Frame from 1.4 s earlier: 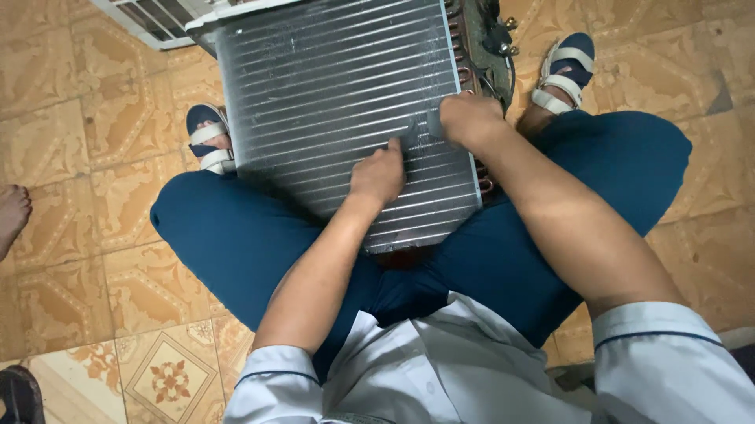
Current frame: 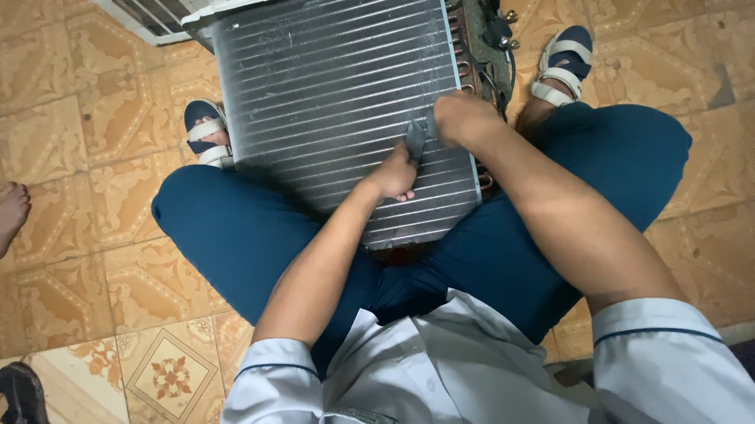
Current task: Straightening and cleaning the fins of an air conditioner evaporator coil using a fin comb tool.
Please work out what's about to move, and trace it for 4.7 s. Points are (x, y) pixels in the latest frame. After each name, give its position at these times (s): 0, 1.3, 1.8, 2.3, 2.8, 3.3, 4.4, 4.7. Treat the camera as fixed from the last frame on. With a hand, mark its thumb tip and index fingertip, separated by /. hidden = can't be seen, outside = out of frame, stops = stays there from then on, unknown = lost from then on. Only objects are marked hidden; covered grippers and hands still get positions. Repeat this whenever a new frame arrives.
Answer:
gray fin comb with white handle: (434, 121) (433, 122) (433, 121) (433, 122) (432, 123) (432, 123) (445, 103) (442, 99)
narrow gray metal strip: (414, 141) (415, 141) (418, 139) (418, 139) (417, 139) (419, 138) (401, 131) (399, 127)
left hand: (412, 162)/(407, 149) (415, 169)/(404, 142) (419, 167)/(406, 137) (418, 171)/(405, 140) (421, 169)/(404, 138) (419, 168)/(411, 137) (399, 149)/(396, 130) (394, 153)/(393, 120)
right hand: (456, 132)/(452, 136) (453, 127)/(451, 133) (450, 125)/(451, 131) (451, 124)/(453, 132) (450, 128)/(449, 132) (455, 130)/(451, 132) (464, 111)/(461, 117) (449, 105)/(453, 107)

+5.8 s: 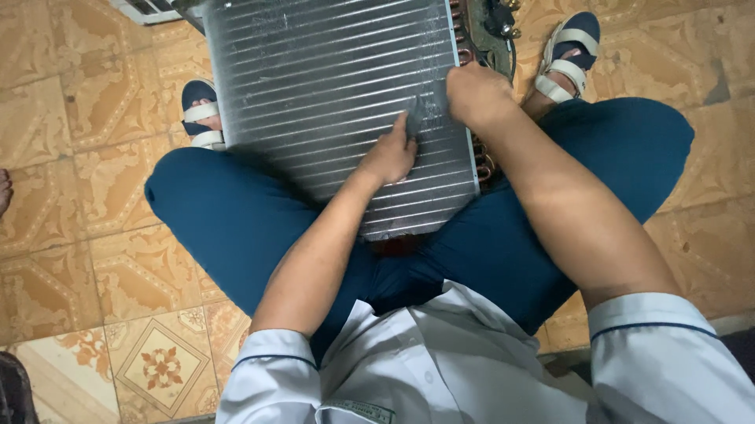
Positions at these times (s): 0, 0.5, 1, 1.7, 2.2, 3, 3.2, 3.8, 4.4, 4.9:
gray fin comb with white handle: (446, 94) (443, 99) (446, 98) (446, 98) (443, 94) (430, 154) (422, 149) (427, 149) (437, 132) (476, 72)
narrow gray metal strip: (412, 121) (420, 122) (422, 121) (401, 118) (379, 131) (390, 135) (393, 131) (369, 122) (388, 134) (384, 128)
left hand: (410, 143)/(402, 112) (414, 139)/(413, 113) (414, 141)/(414, 113) (399, 144)/(389, 116) (381, 172)/(365, 133) (389, 171)/(381, 132) (397, 172)/(385, 131) (384, 161)/(361, 114) (390, 171)/(375, 126) (390, 166)/(365, 125)
right hand: (468, 101)/(466, 98) (465, 101)/(465, 100) (465, 97)/(465, 96) (466, 103)/(465, 105) (466, 104)/(467, 101) (448, 168)/(462, 164) (441, 164)/(457, 164) (442, 158)/(457, 159) (459, 129)/(460, 131) (518, 72)/(521, 48)

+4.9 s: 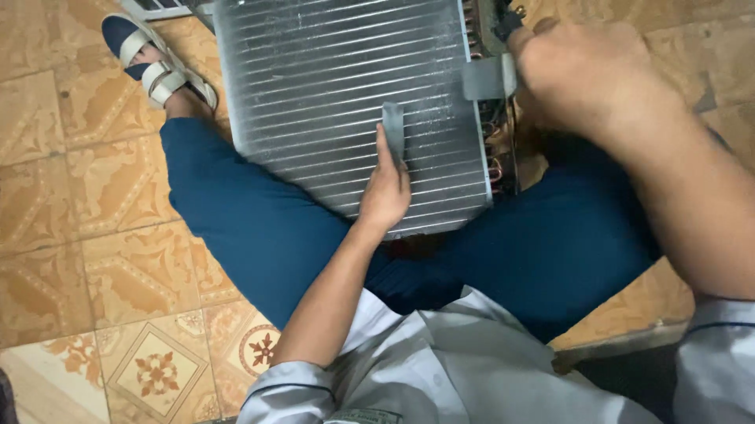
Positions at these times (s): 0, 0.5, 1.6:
gray fin comb with white handle: (492, 78) (479, 116) (446, 122)
left hand: (399, 170)/(375, 130) (396, 170)/(380, 128) (392, 183)/(406, 159)
right hand: (535, 78)/(539, 53) (513, 119)/(525, 113) (480, 116)/(479, 114)

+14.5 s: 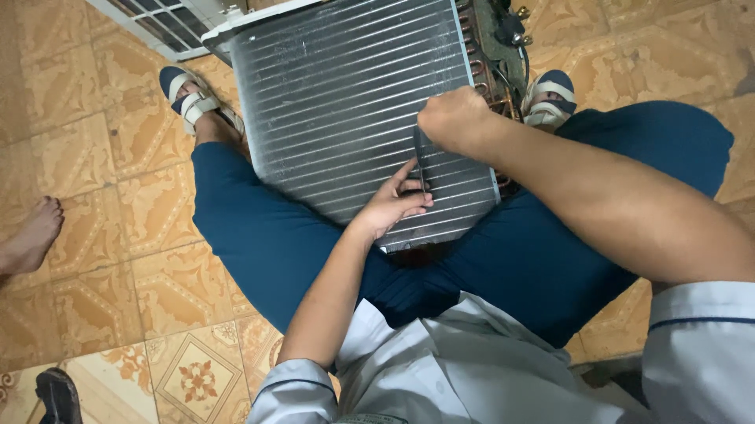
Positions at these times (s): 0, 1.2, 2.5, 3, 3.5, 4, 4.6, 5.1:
right hand: (442, 129)/(446, 128) (445, 130)/(444, 123) (449, 126)/(457, 126) (451, 124)/(454, 124) (452, 123)/(456, 122) (450, 121)/(452, 119) (453, 116)/(452, 123) (453, 113)/(454, 121)

